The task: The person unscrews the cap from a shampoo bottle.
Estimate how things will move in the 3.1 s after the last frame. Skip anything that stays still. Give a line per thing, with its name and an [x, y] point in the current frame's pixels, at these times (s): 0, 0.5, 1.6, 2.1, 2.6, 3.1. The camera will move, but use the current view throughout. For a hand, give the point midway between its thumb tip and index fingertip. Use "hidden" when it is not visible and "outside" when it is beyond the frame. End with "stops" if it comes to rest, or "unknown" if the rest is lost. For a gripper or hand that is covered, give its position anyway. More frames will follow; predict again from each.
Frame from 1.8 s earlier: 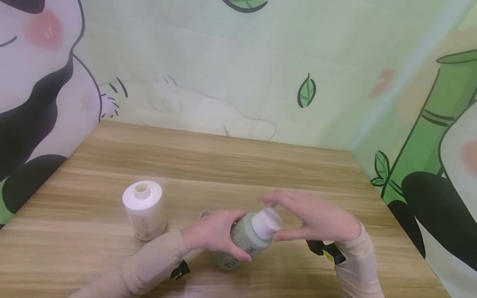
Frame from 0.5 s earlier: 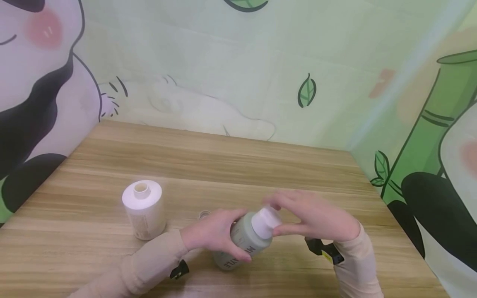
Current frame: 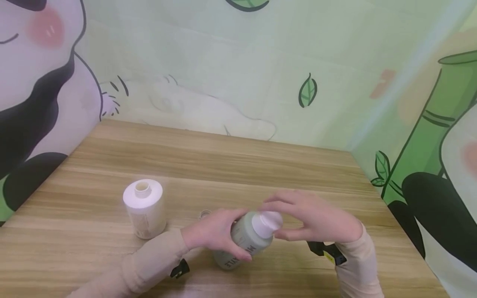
green shampoo bottle: [243, 241] [243, 241] [244, 241] [274, 207] [293, 188] [286, 194]
white bottle cap: [267, 223] [267, 222] [276, 222] [321, 194] [330, 188] [320, 202]
left hand: [250, 233] [249, 233] [252, 231] [278, 201] [294, 179] [288, 185]
right hand: [261, 218] [262, 215] [265, 217] [311, 193] [317, 187] [311, 197]

